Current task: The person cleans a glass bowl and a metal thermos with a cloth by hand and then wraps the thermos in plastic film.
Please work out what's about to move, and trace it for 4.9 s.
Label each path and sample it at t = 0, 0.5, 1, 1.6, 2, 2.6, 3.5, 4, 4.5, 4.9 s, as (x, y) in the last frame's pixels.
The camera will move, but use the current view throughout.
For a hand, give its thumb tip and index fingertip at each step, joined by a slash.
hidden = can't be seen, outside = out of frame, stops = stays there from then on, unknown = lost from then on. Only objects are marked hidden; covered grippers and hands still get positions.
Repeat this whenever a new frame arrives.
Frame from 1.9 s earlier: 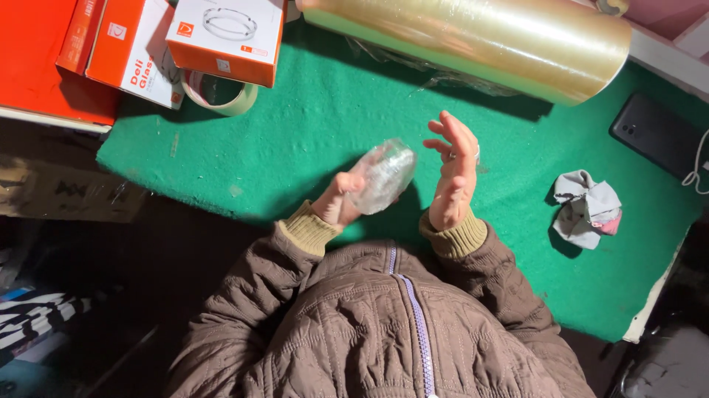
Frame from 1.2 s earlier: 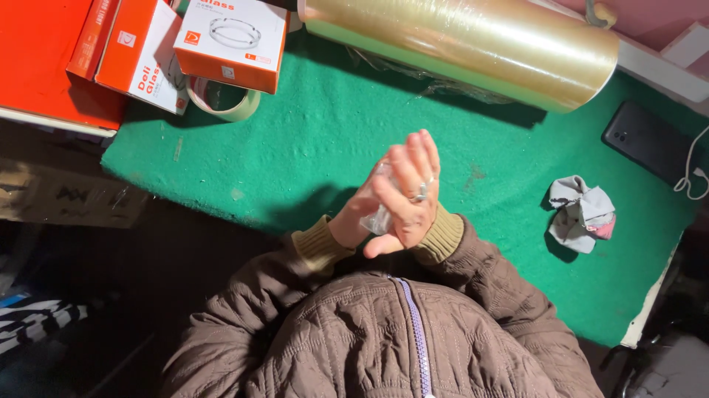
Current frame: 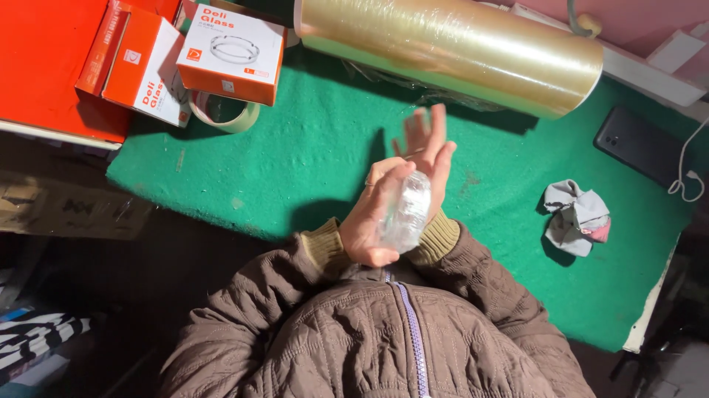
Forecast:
round clear glass bowl: (404, 212) (373, 190) (375, 196) (392, 189) (402, 209) (386, 185) (393, 192) (398, 179) (388, 186) (393, 192)
left hand: (400, 261)/(405, 169) (326, 182)/(388, 148) (352, 189)/(389, 168) (397, 219)/(384, 145) (404, 238)/(417, 185) (366, 202)/(379, 150) (391, 227)/(404, 168) (399, 226)/(361, 132) (395, 234)/(372, 141) (406, 238)/(379, 141)
right hand: (455, 147)/(438, 107) (436, 136)/(447, 107) (354, 260)/(330, 207) (421, 149)/(428, 103) (398, 144)/(371, 129) (405, 200)/(405, 134) (418, 170)/(400, 133) (440, 148)/(398, 124) (403, 211)/(396, 143) (409, 193)/(398, 136)

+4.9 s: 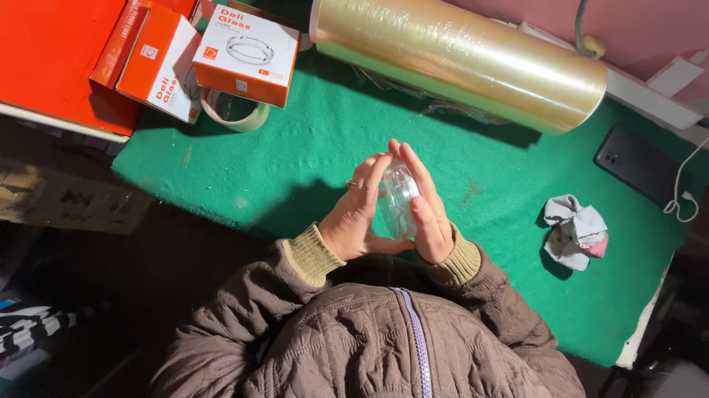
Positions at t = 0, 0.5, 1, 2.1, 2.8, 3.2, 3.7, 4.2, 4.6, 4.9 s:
round clear glass bowl: (398, 201) (401, 195) (393, 197) (398, 204) (374, 167) (375, 175) (380, 168) (383, 163) stops
left hand: (408, 247)/(386, 152) (387, 231)/(421, 171) (393, 222)/(391, 157) (390, 213)/(423, 187) (392, 203)/(363, 126) (377, 201)/(342, 138) (369, 204)/(359, 127) (367, 217)/(346, 136) (389, 204)/(358, 121) (389, 195)/(362, 120)
right hand: (415, 203)/(405, 148) (427, 166)/(391, 150) (403, 230)/(403, 162) (432, 161)/(392, 148) (394, 208)/(423, 139) (376, 214)/(418, 138) (394, 210)/(432, 133) (413, 184)/(441, 128) (421, 194)/(422, 152) (417, 190)/(411, 147)

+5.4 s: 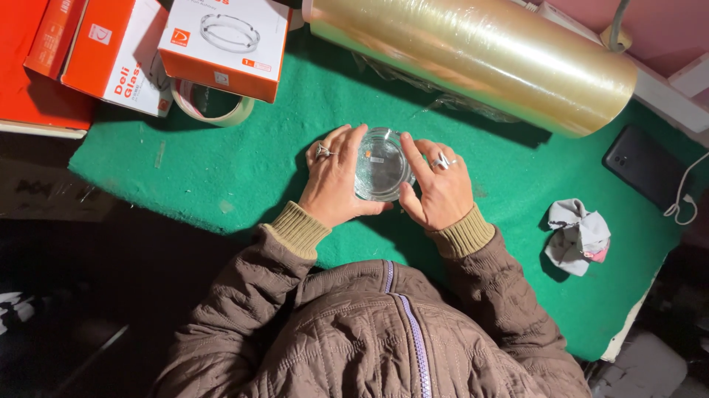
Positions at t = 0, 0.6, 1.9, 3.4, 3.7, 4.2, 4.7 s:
left hand: (383, 205)/(362, 125) (383, 208)/(362, 128) (376, 205)/(356, 136) (377, 208)/(336, 134) (380, 207)/(341, 134) (389, 219)/(389, 138) (367, 234)/(362, 153)
right hand: (405, 185)/(407, 135) (405, 194)/(410, 144) (399, 239)/(392, 200) (357, 195)/(355, 149) (377, 184)/(381, 136) (395, 188)/(394, 140) (419, 204)/(418, 160)

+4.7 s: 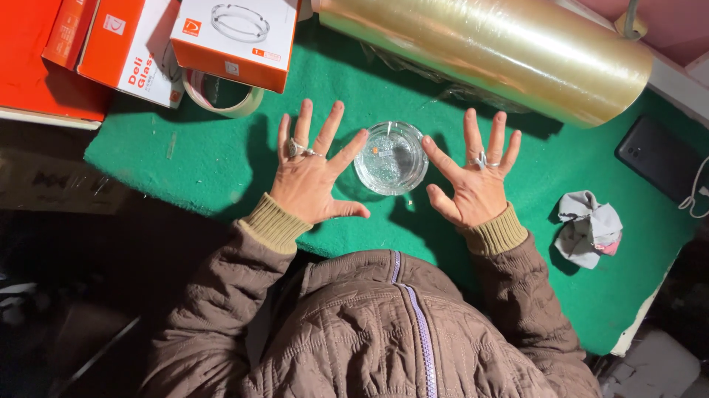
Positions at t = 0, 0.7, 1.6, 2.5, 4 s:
round clear glass bowl: (390, 158) (390, 158) (390, 158) (400, 164) (407, 137)
left hand: (371, 217)/(366, 134) (376, 252)/(380, 184) (375, 213)/(343, 120) (404, 208)/(387, 120) (303, 70)/outside
right hand: (423, 186)/(423, 143) (415, 220)/(414, 177) (425, 208)/(443, 160) (409, 208)/(464, 134) (443, 162)/(427, 139)

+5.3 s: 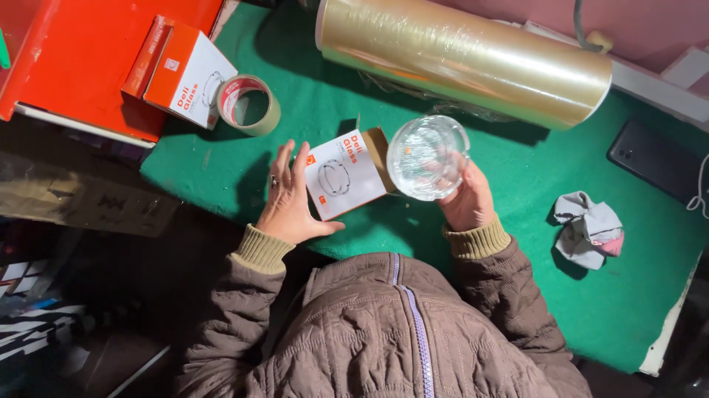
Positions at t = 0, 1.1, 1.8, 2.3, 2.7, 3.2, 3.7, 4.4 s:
round clear glass bowl: (428, 157) (414, 157) (392, 175) (388, 169) (392, 159) (405, 184) (411, 194) hidden
orange and white Deli Glass box: (343, 174) (355, 175) (364, 178) (374, 173) (390, 162) (408, 181) (411, 185) (410, 192)
left hand: (340, 229)/(300, 145) (373, 215)/(353, 140) (381, 214)/(367, 147) (392, 210)/(357, 140) (402, 207)/(340, 133) (388, 208)/(374, 166) (385, 199)/(381, 167) (387, 206)/(378, 174)
right hand: (471, 171)/(444, 144) (449, 165)/(434, 149) (415, 190)/(409, 158) (403, 225)/(402, 175) (404, 204)/(424, 166) (425, 209)/(464, 154) (430, 214)/(481, 191) (435, 224)/(463, 202)

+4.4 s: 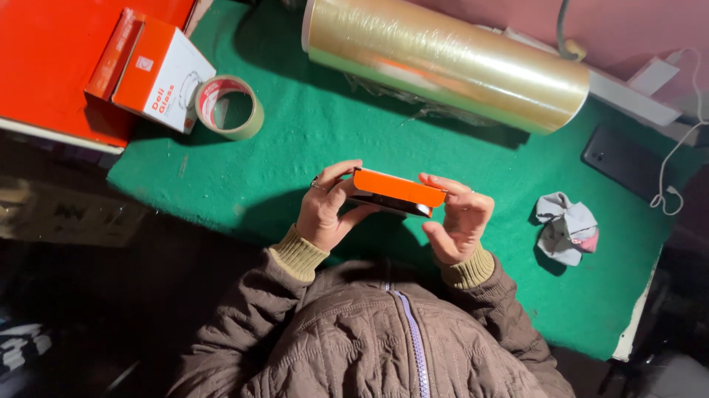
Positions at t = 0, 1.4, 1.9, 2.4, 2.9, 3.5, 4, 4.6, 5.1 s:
orange and white Deli Glass box: (395, 193) (391, 185) (392, 188) (390, 187) (395, 191) (396, 193) (376, 192) (94, 66) outside
left hand: (372, 207)/(363, 175) (355, 194)/(358, 182) (359, 206)/(357, 189) (372, 205)/(355, 159) (378, 209)/(362, 171) (380, 216)/(364, 181) (351, 217)/(355, 207) (113, 114)/(8, 97) (102, 28)/outside
right hand: (420, 225)/(448, 202) (428, 204)/(423, 201) (409, 214)/(417, 207) (416, 213)/(418, 200) (357, 231)/(367, 181) (422, 208)/(441, 163) (411, 223)/(402, 205) (424, 195)/(445, 167) (424, 197)/(445, 171)

